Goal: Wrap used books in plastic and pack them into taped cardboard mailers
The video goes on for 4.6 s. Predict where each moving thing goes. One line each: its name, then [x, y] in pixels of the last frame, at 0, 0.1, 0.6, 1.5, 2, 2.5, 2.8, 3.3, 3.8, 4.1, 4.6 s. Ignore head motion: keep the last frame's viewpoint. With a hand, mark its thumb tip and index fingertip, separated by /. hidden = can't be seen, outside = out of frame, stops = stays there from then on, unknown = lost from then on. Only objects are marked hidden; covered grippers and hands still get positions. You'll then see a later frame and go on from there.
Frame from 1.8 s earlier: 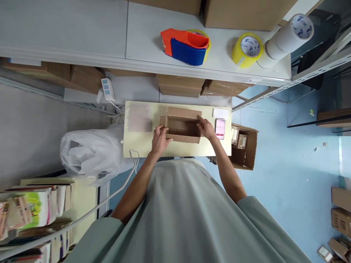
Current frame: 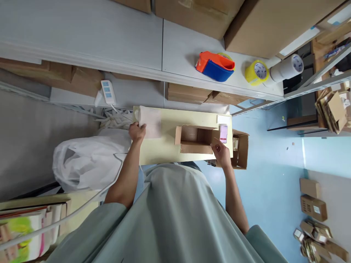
small brown cardboard mailer box: [196, 138] [197, 137] [198, 133] [201, 132] [197, 133] [199, 130] [200, 132] [197, 131] [195, 129] [196, 131] [195, 133]
plastic-wrapped book: [150, 122] [150, 122] [171, 120] [208, 132] [201, 135] [200, 130] [200, 130] [200, 130] [200, 130] hidden hidden
left hand: [146, 125]/[143, 126] [146, 125]/[144, 127] [162, 127]/[153, 121] [200, 130]/[201, 127] [194, 134]/[197, 132] [185, 135]/[186, 135] [186, 138]/[180, 130] [191, 145]/[187, 127] [183, 131]/[178, 114] [182, 133]/[184, 125] [182, 134]/[182, 131]
right hand: [211, 143]/[212, 138] [211, 142]/[212, 135] [205, 145]/[207, 125] [208, 142]/[213, 122] [206, 142]/[210, 124] [212, 134]/[214, 125] [216, 133]/[216, 126] [202, 144]/[203, 133] [208, 131]/[214, 123] [210, 134]/[213, 123] [210, 134]/[208, 132]

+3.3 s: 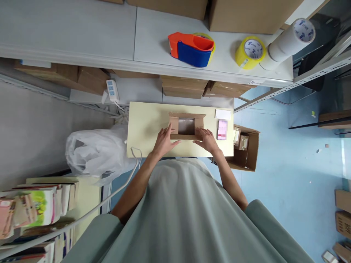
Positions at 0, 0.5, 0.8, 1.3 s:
left hand: [180, 141]/[174, 122] [172, 126]/[166, 109] [171, 128]/[172, 120] [170, 130]/[172, 127]
right hand: [193, 141]/[194, 128] [200, 127]/[208, 118] [202, 130]/[205, 118] [201, 130]/[201, 128]

